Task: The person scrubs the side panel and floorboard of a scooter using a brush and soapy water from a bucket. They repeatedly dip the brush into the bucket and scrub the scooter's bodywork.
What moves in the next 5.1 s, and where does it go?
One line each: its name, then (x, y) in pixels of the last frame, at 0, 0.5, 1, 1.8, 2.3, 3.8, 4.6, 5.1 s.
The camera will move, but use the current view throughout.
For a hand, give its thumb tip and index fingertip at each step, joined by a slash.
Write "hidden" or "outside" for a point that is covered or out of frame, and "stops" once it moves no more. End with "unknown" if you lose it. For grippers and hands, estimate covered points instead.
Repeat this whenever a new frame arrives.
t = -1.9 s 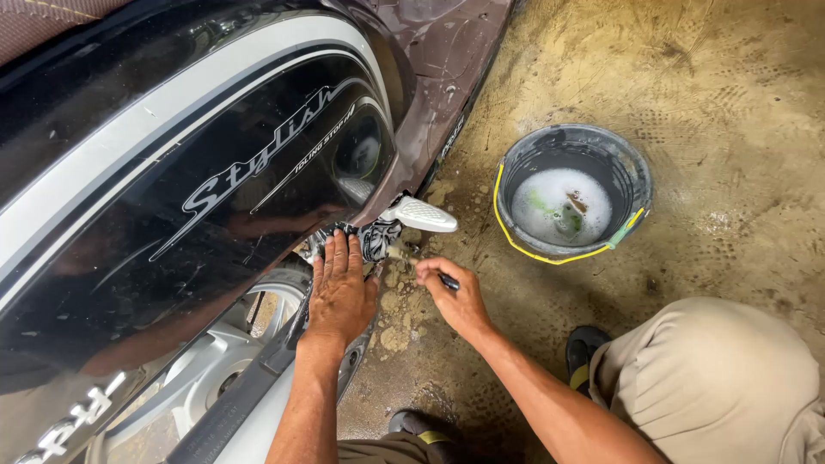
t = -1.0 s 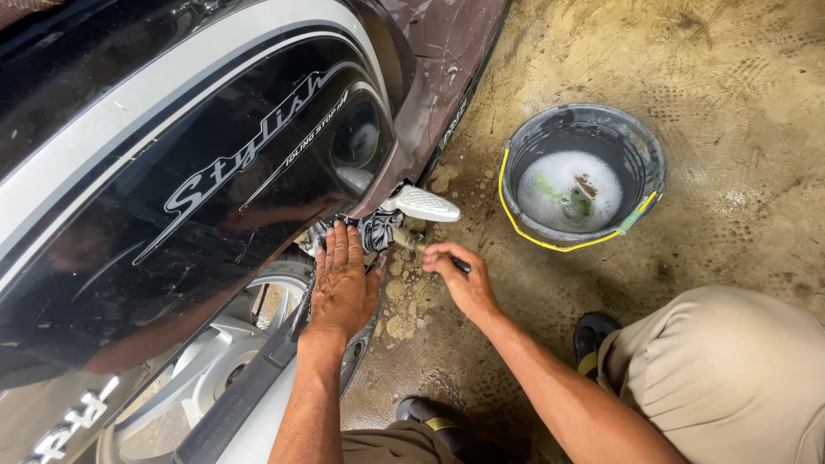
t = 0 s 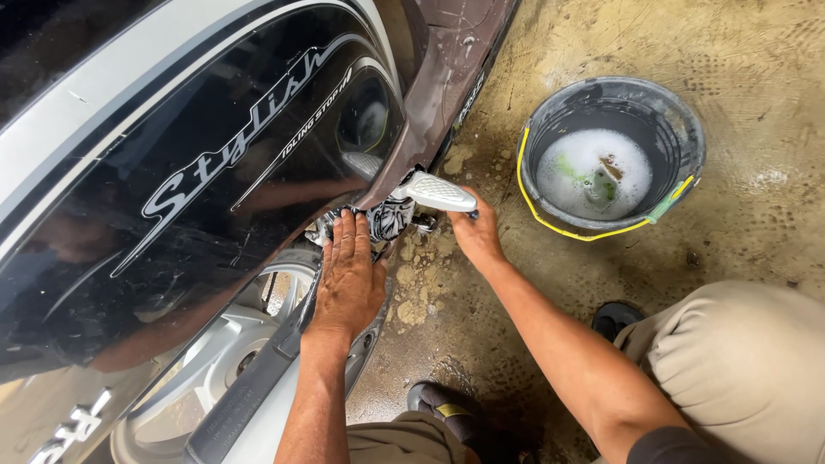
small paintbrush with dark handle: (464, 211) (434, 238) (422, 268) (413, 264) (394, 282) (354, 265) (314, 270) (326, 261)
left hand: (378, 263)/(356, 218) (378, 262)/(356, 216) (379, 262)/(358, 215) (337, 283)/(319, 240) (331, 277)/(313, 240) (313, 264)/(314, 256) (312, 286)/(304, 271) (309, 283)/(308, 270)
right hand: (446, 207)/(445, 189) (425, 240)/(418, 231) (427, 267)/(416, 261) (412, 277)/(402, 266) (399, 292)/(387, 289) (361, 286)/(345, 278) (321, 286)/(303, 279) (335, 268)/(315, 257)

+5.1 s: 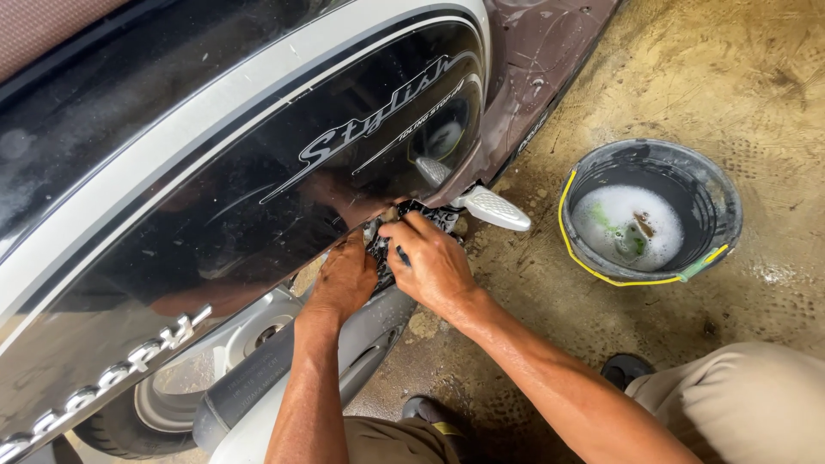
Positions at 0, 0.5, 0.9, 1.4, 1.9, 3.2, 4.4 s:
small paintbrush with dark handle: (394, 237) (407, 242) (428, 247) (436, 253) (434, 273) (470, 261) (451, 300)
left hand: (367, 257)/(364, 247) (374, 257)/(370, 247) (377, 262)/(372, 237) (378, 263)/(372, 241) (387, 263)/(383, 219) (401, 266)/(398, 219) (401, 262)/(397, 218)
right hand: (400, 245)/(386, 232) (409, 256)/(393, 242) (431, 272)/(418, 257) (438, 280)/(428, 263) (439, 300)/(425, 289) (472, 277)/(462, 264) (454, 310)/(441, 307)

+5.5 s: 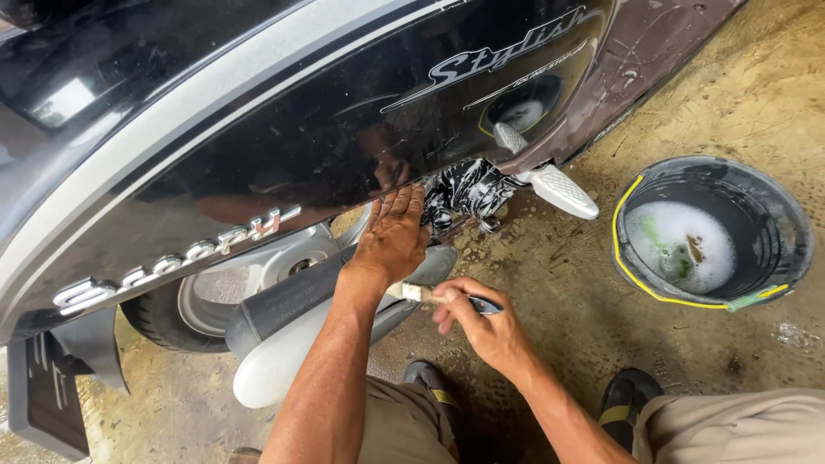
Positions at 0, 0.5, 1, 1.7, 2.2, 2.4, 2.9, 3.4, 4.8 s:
small paintbrush with dark handle: (441, 298) (404, 328) (408, 331) (347, 304) (428, 307) (414, 327) (445, 300) (436, 240) (473, 238)
left hand: (426, 234)/(415, 189) (408, 223)/(393, 194) (399, 236)/(381, 204) (299, 258)/(281, 235) (331, 253)/(314, 226) (347, 253)/(331, 224) (377, 233)/(363, 207) (394, 211)/(380, 220) (417, 218)/(409, 188)
right hand: (447, 294)/(434, 296) (400, 338)/(391, 332) (409, 334)/(400, 339) (355, 305)/(341, 308) (435, 306)/(427, 308) (422, 334)/(413, 336) (448, 300)/(438, 307) (434, 242)/(431, 243) (473, 243)/(467, 238)

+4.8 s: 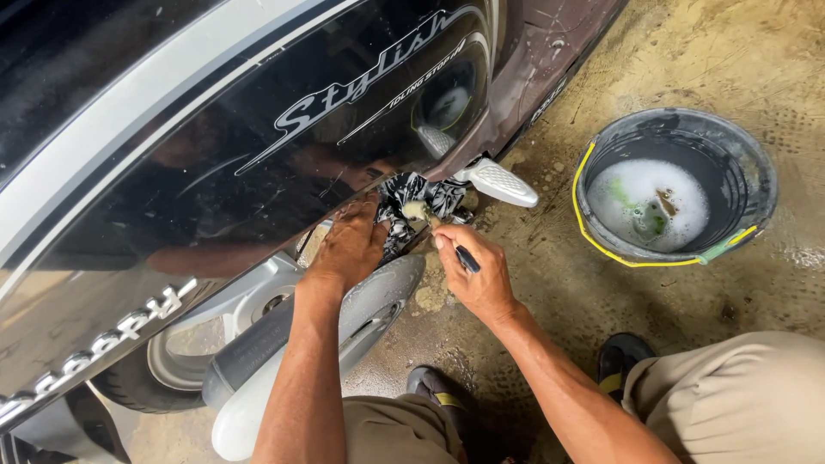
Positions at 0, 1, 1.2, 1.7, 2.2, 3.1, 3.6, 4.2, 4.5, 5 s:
small paintbrush with dark handle: (442, 236) (464, 245) (455, 243) (469, 233) (549, 179) (573, 88) (551, 104) (651, 150) (635, 151) (596, 150)
left hand: (386, 228)/(375, 199) (408, 237)/(384, 194) (414, 243)/(396, 197) (430, 249)/(418, 200) (460, 223)/(458, 192) (529, 195)/(506, 153) (530, 188)/(512, 154) (539, 183)/(519, 150) (531, 170)/(514, 139) (513, 161)/(501, 125)
right hand: (444, 240)/(437, 237) (465, 254)/(456, 249) (452, 260)/(443, 250) (471, 247)/(464, 244) (552, 186)/(539, 176) (570, 93)/(564, 87) (551, 105)/(539, 106) (647, 138)/(642, 160) (624, 149)/(629, 164) (587, 153)/(596, 161)

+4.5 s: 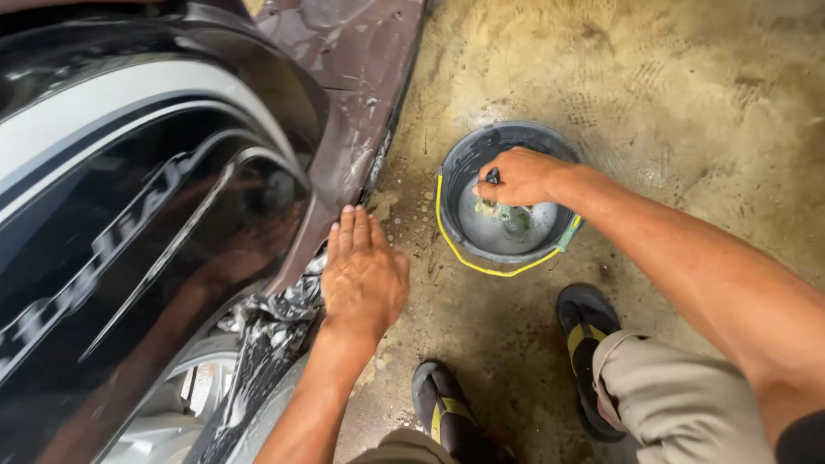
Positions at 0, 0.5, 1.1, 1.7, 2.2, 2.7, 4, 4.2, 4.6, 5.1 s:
small paintbrush with dark handle: (490, 188) (462, 185) (481, 202) (500, 211) (512, 194) (516, 196) (437, 199) (442, 166) (444, 167) (437, 208)
left hand: (395, 251)/(371, 219) (377, 245)/(352, 209) (407, 240)/(375, 203) (495, 241)/(477, 215) (509, 249)/(492, 231) (512, 238)/(496, 234) (370, 233)/(372, 180) (370, 233)/(375, 181) (374, 214)/(380, 178) (387, 197)/(382, 177)
right hand: (479, 190)/(490, 200) (455, 190)/(467, 194) (476, 207)/(486, 213) (496, 217)/(498, 219) (507, 195)/(514, 200) (512, 199)/(515, 205) (443, 206)/(432, 206) (442, 174)/(430, 170) (441, 172)/(432, 171) (436, 216)/(429, 218)

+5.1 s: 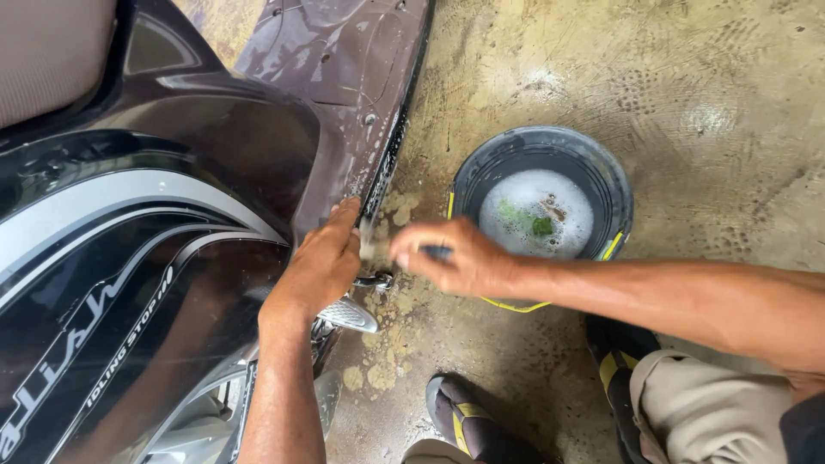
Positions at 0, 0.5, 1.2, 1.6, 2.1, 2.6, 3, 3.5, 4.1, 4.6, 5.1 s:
small paintbrush with dark handle: (405, 249) (395, 283) (407, 186) (403, 201) (416, 180) (422, 173) (459, 184) (521, 174) (532, 203) (529, 193) (477, 139)
left hand: (348, 240)/(352, 204) (343, 244)/(348, 214) (358, 254)/(351, 208) (365, 248)/(358, 200) (385, 252)/(361, 203) (386, 251)/(360, 202) (400, 241)/(371, 196) (486, 237)/(477, 189) (485, 259)/(476, 223) (489, 254)/(479, 218) (446, 203)/(413, 168)
right hand: (403, 259)/(396, 260) (390, 293)/(379, 294) (411, 200)/(400, 197) (410, 214)/(395, 212) (416, 190)/(404, 189) (423, 180)/(408, 177) (455, 190)/(447, 188) (514, 176)/(512, 172) (522, 210)/(518, 208) (525, 201)/(524, 200) (483, 146)/(470, 133)

